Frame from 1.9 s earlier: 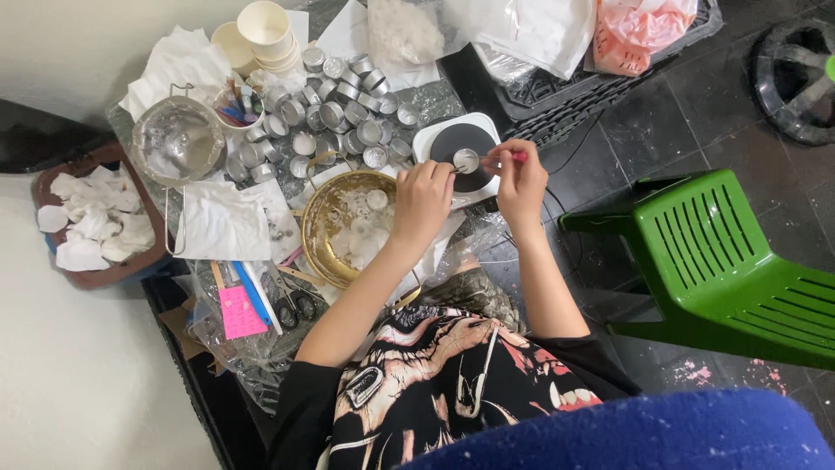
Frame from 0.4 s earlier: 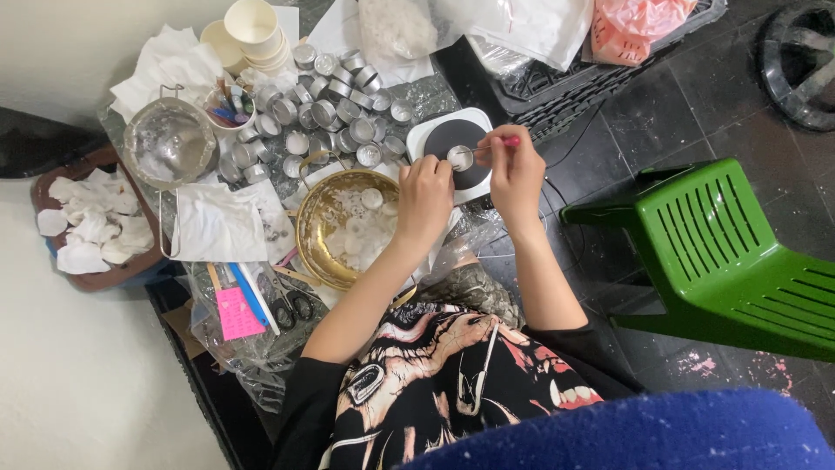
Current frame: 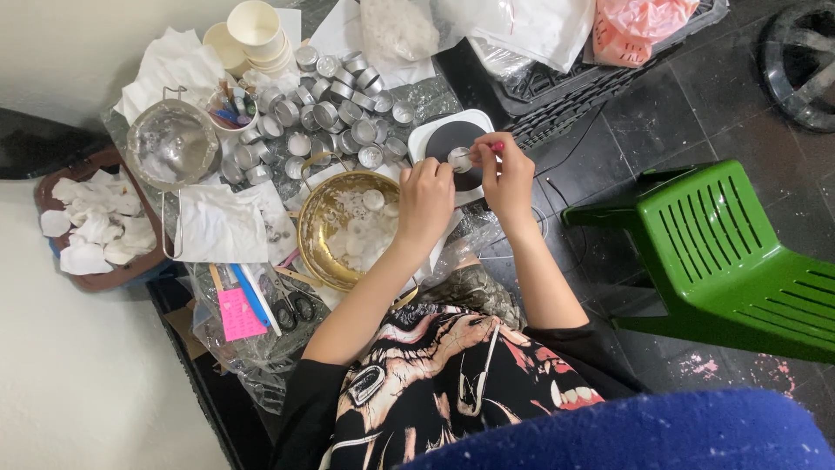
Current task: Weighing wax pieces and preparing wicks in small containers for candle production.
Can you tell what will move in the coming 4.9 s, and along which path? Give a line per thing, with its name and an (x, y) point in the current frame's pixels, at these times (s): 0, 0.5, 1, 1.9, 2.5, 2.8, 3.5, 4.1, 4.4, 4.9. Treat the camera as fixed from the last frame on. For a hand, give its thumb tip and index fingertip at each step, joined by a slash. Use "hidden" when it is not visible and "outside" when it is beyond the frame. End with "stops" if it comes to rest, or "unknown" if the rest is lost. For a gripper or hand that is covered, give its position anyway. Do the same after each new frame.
metal tweezers: hidden hidden (407, 186) (366, 212) (359, 227) (356, 235) (358, 248) stops
pink-handled needle tool: (487, 149) (485, 147) (513, 144) (521, 143) (446, 218) (402, 229) (396, 245) (399, 241) stops
left hand: (451, 177)/(449, 177) (450, 177)/(449, 177) (405, 195)/(402, 186) (369, 217)/(364, 210) (360, 234)/(354, 226) (359, 242)/(351, 237) (360, 255)/(353, 255) stops
right hand: (483, 142)/(480, 142) (483, 141)/(480, 140) (512, 135)/(506, 135) (522, 135)/(517, 132) (441, 214)/(434, 203) (415, 234)/(410, 227) (414, 253)/(404, 254) (414, 248)/(409, 242) stops

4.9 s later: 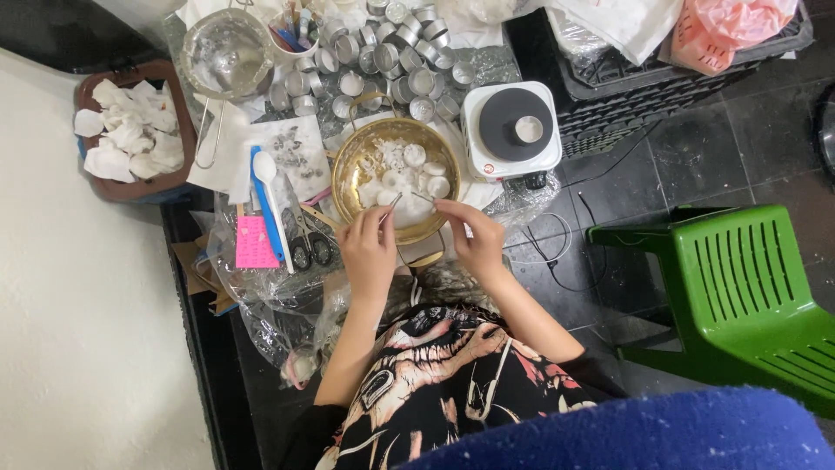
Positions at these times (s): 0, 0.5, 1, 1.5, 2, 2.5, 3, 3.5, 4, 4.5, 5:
pink-handled needle tool: (434, 202) (552, 169) (569, 136) (573, 132) (569, 135) (564, 122) (570, 130) (569, 134) (577, 134) (562, 119) (559, 114)
right hand: (450, 213)/(443, 203) (551, 162)/(551, 157) (571, 128)/(571, 126) (576, 123)/(575, 121) (572, 126)/(568, 122) (571, 111)/(568, 108) (573, 119)/(572, 117) (572, 121)/(570, 121) (586, 122)/(581, 114) (567, 108)/(566, 101) (564, 101)/(562, 98)

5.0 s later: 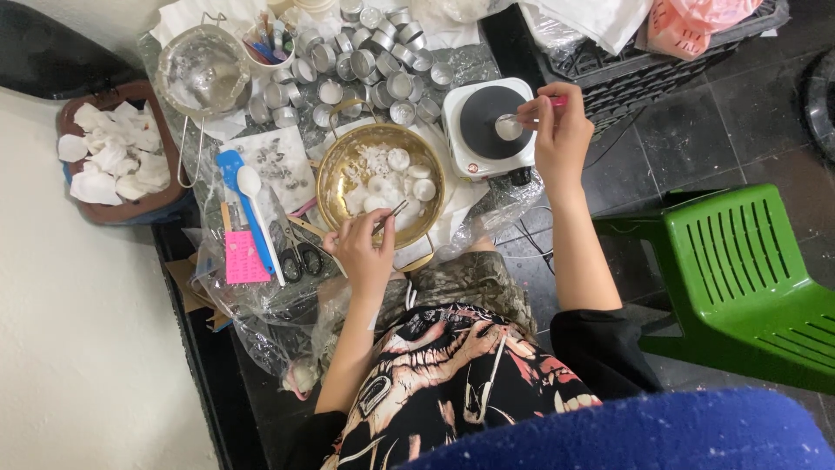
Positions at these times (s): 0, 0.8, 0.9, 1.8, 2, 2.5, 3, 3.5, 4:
pink-handled needle tool: (539, 108) (548, 117) (549, 118) (549, 123) (549, 123) (549, 124) (548, 125) (557, 126) (554, 136)
right hand: (543, 96)/(541, 92) (555, 105)/(552, 108) (554, 107)/(553, 109) (553, 113)/(551, 116) (554, 115)/(552, 118) (554, 116)/(552, 118) (556, 115)/(553, 112) (565, 114)/(562, 110) (565, 130)/(562, 122)

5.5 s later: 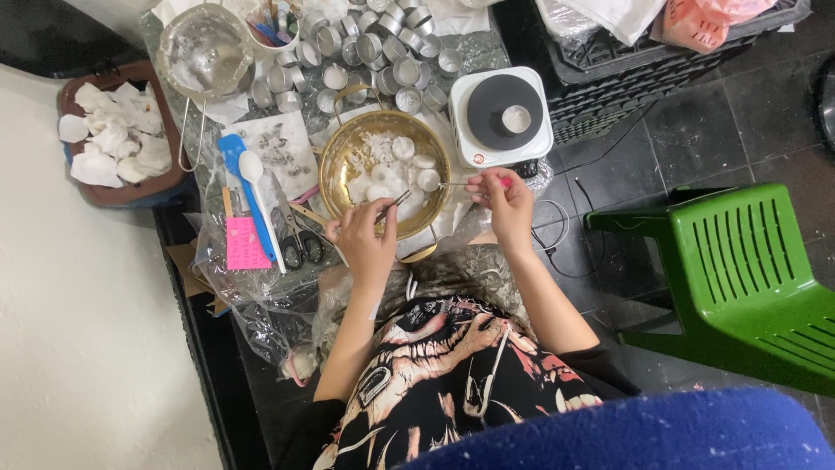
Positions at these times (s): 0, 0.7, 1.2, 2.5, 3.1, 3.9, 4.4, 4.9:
metal tweezers: (397, 202) (398, 203) (399, 203) (459, 160) (500, 123) stops
pink-handled needle tool: (480, 184) (483, 187) (486, 187) (576, 120) (560, 114) (558, 121) (550, 99) (557, 105)
left hand: (394, 207)/(390, 204) (395, 208)/(392, 204) (396, 209)/(392, 204) (465, 164)/(457, 154) (501, 122)/(490, 125) (505, 122)/(495, 126) stops
right hand: (492, 176)/(484, 173) (497, 185)/(493, 181) (498, 186)/(496, 180) (587, 113)/(588, 106) (563, 106)/(558, 103) (565, 112)/(560, 110) (563, 87)/(558, 84) (569, 93)/(564, 91)

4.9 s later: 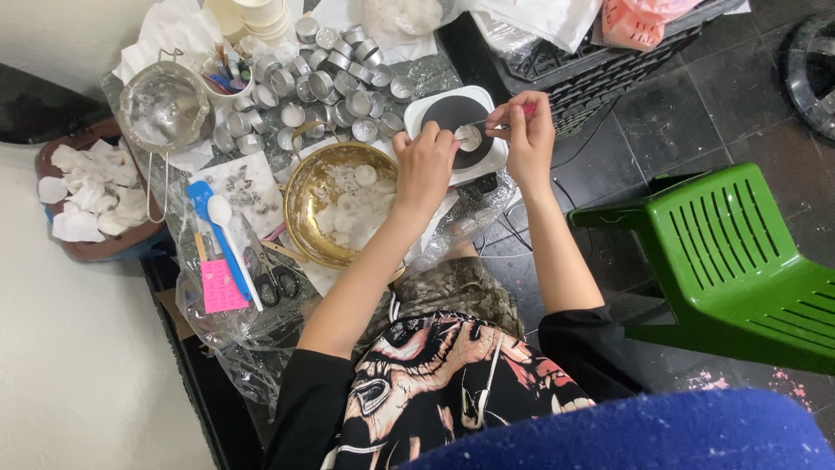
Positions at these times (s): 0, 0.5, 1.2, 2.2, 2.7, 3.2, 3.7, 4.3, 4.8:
pink-handled needle tool: (508, 115) (509, 115) (508, 123) (497, 132) (498, 142) (499, 140) (497, 139) (516, 142) (516, 136)
right hand: (517, 102)/(512, 101) (517, 103)/(513, 102) (511, 113)/(506, 112) (500, 122)/(497, 120) (501, 133)/(499, 131) (499, 134)/(496, 130) (498, 132)/(494, 130) (517, 131)/(514, 127) (519, 125)/(516, 122)

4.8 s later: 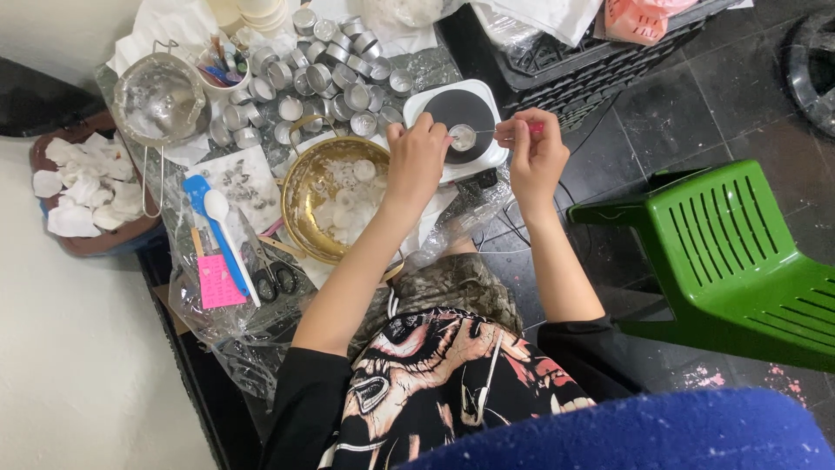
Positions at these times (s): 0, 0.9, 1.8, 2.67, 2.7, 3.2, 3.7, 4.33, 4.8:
pink-handled needle tool: (517, 131) (520, 135) (509, 135) (504, 134) (504, 134) (502, 133) (493, 136) (506, 135) (519, 140)
right hand: (520, 119)/(517, 116) (524, 124)/(523, 122) (509, 124)/(506, 122) (500, 124)/(499, 122) (500, 124)/(499, 122) (500, 125)/(498, 123) (492, 128)/(490, 126) (505, 127)/(502, 124) (527, 133)/(522, 121)

